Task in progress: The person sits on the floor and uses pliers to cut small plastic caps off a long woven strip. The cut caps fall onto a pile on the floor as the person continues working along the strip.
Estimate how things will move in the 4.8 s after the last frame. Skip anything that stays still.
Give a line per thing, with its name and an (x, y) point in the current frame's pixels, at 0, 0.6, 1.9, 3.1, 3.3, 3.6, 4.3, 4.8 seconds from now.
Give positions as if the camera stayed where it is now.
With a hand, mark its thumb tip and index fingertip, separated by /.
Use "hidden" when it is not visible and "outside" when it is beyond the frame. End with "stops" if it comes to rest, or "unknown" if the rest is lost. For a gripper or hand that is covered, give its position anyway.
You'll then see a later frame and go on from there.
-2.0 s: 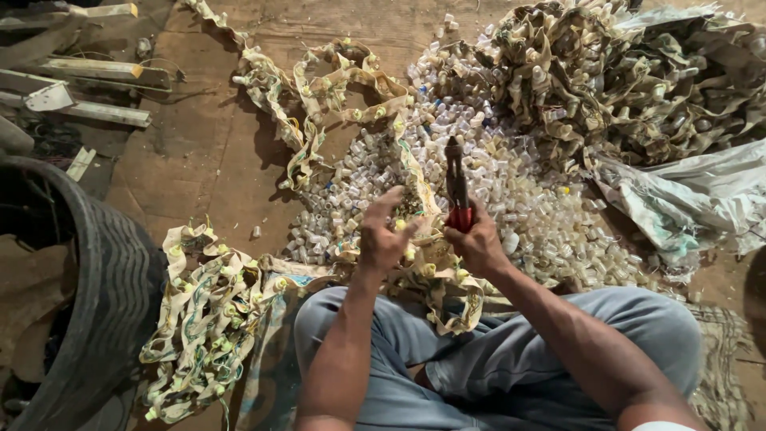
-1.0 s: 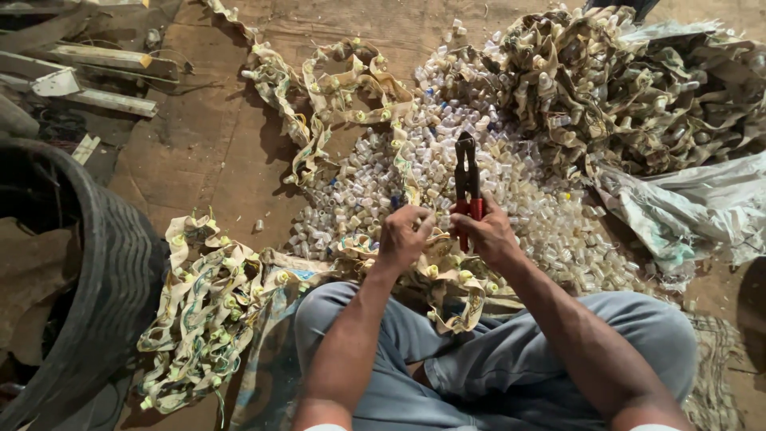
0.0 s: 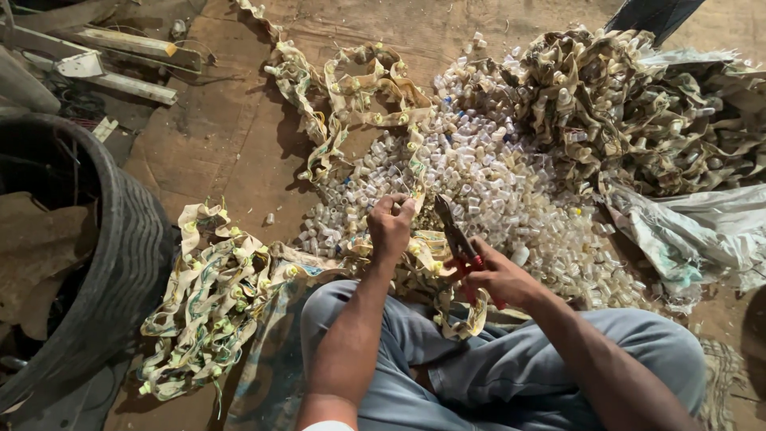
red-handled pliers: (460, 243) (450, 249) (466, 243) (473, 214) (474, 212) (475, 200) (486, 198) (480, 223)
left hand: (409, 202)/(408, 200) (419, 210)/(417, 208) (401, 199)/(401, 199) (410, 219)/(417, 218) (420, 231)/(424, 230) (415, 240)/(422, 232) (446, 228)/(443, 217) (433, 214)/(433, 208)
right hand: (470, 279)/(459, 254) (457, 277)/(459, 264) (459, 254)/(467, 270) (458, 220)/(459, 221) (455, 222)/(463, 219) (457, 225)/(464, 215) (465, 215)/(474, 205) (469, 231)/(472, 228)

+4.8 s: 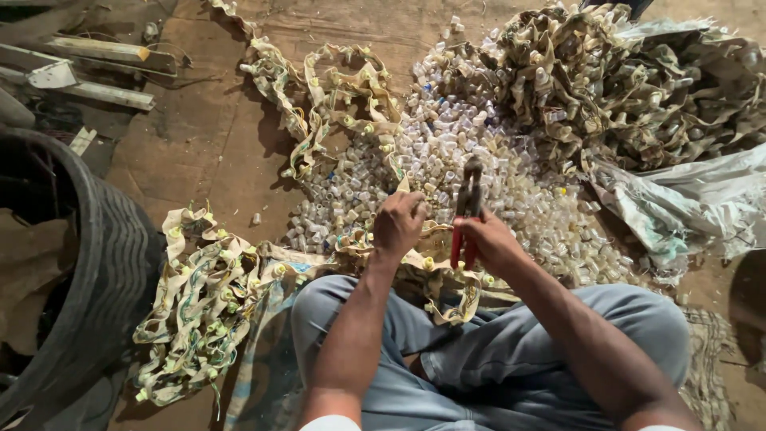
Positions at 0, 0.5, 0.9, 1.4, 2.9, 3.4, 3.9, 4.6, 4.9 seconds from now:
red-handled pliers: (468, 212) (468, 208) (480, 195) (444, 229) (484, 185) (451, 204) (461, 192) (449, 189) (465, 183)
left hand: (421, 206)/(420, 200) (421, 203)/(416, 195) (413, 197)/(411, 190) (405, 191)/(404, 185) (411, 201)/(412, 196) (379, 192)/(386, 188) (418, 222)/(423, 219) (430, 227)/(434, 213) (432, 224)/(429, 208)
right hand: (458, 221)/(460, 217) (470, 226)/(464, 206) (469, 234)/(458, 212) (464, 263)/(445, 246) (476, 205)/(474, 214) (457, 228)/(453, 227) (445, 215)/(451, 203) (443, 217)/(449, 187) (454, 210)/(463, 182)

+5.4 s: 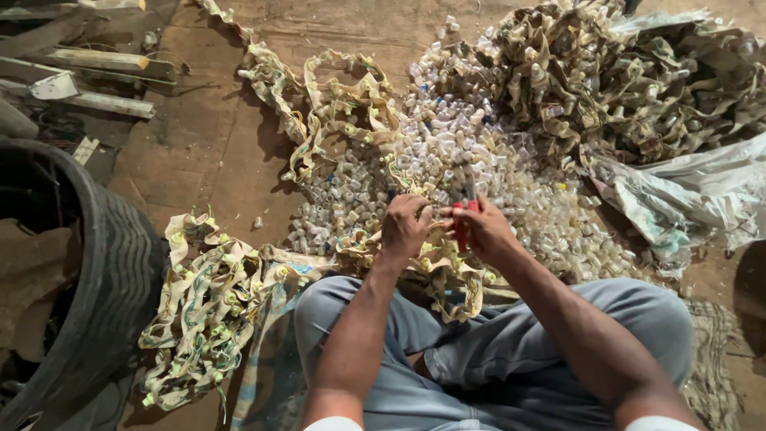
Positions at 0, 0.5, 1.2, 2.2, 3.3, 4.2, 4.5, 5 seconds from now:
red-handled pliers: (466, 207) (468, 204) (460, 222) (444, 216) (453, 214) (472, 183) (466, 183) (474, 184)
left hand: (427, 209)/(425, 204) (418, 202)/(418, 199) (403, 193)/(401, 186) (405, 197)/(405, 189) (401, 193)/(401, 192) (438, 239)/(439, 233) (433, 227)/(437, 223) (435, 228)/(438, 212)
right hand: (456, 210)/(459, 196) (460, 219)/(464, 228) (467, 243)/(455, 205) (470, 240)/(453, 207) (453, 230)/(454, 236) (447, 215)/(457, 209) (451, 213)/(457, 198) (457, 210)/(466, 195)

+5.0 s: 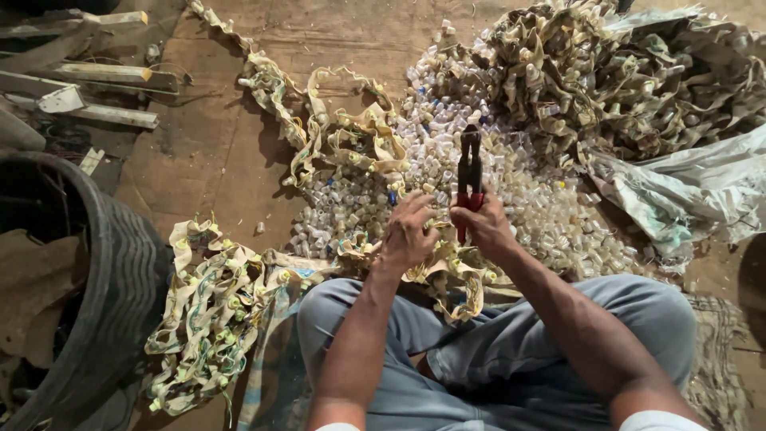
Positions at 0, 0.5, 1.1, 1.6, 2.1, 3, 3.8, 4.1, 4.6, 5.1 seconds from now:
red-handled pliers: (469, 181) (459, 204) (473, 230) (477, 224) (459, 229) (463, 228) (460, 231) (460, 229) (463, 226) (471, 218)
left hand: (431, 225)/(434, 210) (413, 202)/(415, 207) (402, 197)/(407, 202) (402, 200)/(403, 204) (406, 201)/(410, 206) (407, 203)/(410, 209) (409, 204)/(413, 210) (408, 205)/(409, 214) (397, 199)/(398, 202) (388, 213)/(393, 214)
right hand: (453, 207)/(461, 192) (456, 223)/(457, 213) (475, 233)/(465, 233) (489, 251)/(475, 242) (481, 252)/(471, 245) (486, 254)/(476, 243) (478, 252)/(473, 248) (463, 248)/(477, 248) (459, 240)/(472, 255) (469, 234)/(467, 239)

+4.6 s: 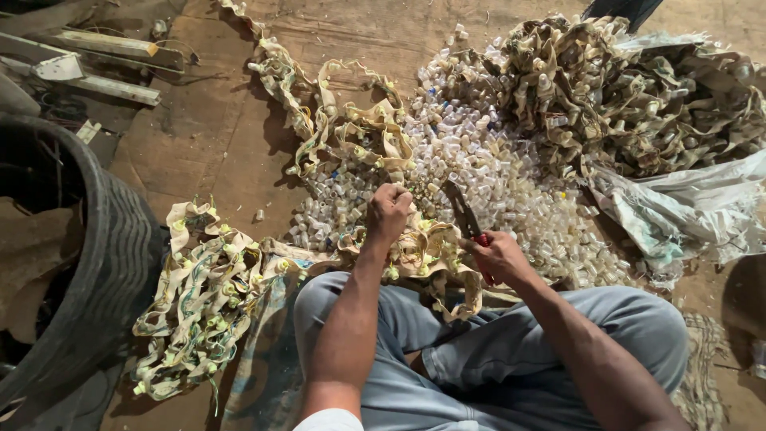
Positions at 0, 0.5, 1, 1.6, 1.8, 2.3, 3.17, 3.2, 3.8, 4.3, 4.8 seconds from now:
red-handled pliers: (468, 227) (476, 220) (464, 197) (458, 224) (464, 219) (463, 224) (508, 226) (510, 227) (479, 225) (475, 218) (462, 220)
long woven strip with caps: (393, 159) (395, 158) (390, 175) (399, 182) (399, 185) (403, 182) (402, 178) (399, 177) (379, 174) (358, 165) (368, 160)
left hand: (405, 195)/(404, 198) (395, 208)/(400, 209) (411, 259)/(410, 249) (435, 265)/(431, 249) (400, 233)/(400, 230) (423, 232)/(422, 220) (376, 176)/(374, 167) (373, 170)/(371, 161) (439, 200)/(429, 165) (421, 188)/(416, 172) (425, 182)/(420, 167)
right hand: (463, 241)/(474, 257) (473, 236)/(470, 241) (466, 217)/(454, 216) (444, 249)/(447, 237) (447, 254)/(452, 232) (452, 251)/(456, 240) (493, 241)/(498, 226) (496, 244)/(500, 226) (480, 250)/(476, 234) (472, 260)/(461, 240) (471, 262)/(456, 236)

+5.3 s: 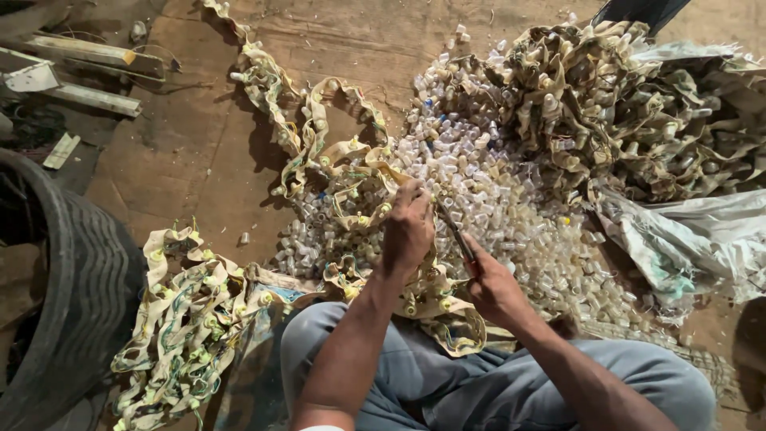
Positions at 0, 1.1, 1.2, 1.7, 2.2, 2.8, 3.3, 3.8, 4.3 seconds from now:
red-handled pliers: (460, 241) (458, 241) (459, 243) (473, 247) (501, 222) (457, 223) (446, 229) (494, 219) (462, 215)
long woven strip with caps: (371, 175) (369, 177) (369, 178) (371, 178) (376, 179) (379, 181) (383, 188) (370, 176) (384, 187)
left hand: (431, 209)/(429, 192) (434, 214)/(433, 197) (435, 212)/(433, 195) (405, 211)/(402, 194) (412, 228)/(411, 222) (411, 219)/(415, 207) (419, 228)/(424, 221) (394, 207)/(396, 182) (437, 236)/(438, 228)
right hand: (475, 283)/(465, 236) (466, 269)/(456, 245) (460, 273)/(452, 259) (466, 260)/(468, 268) (494, 237)/(483, 233) (437, 259)/(448, 230) (437, 264)/(435, 236) (484, 236)/(482, 223) (444, 240)/(454, 224)

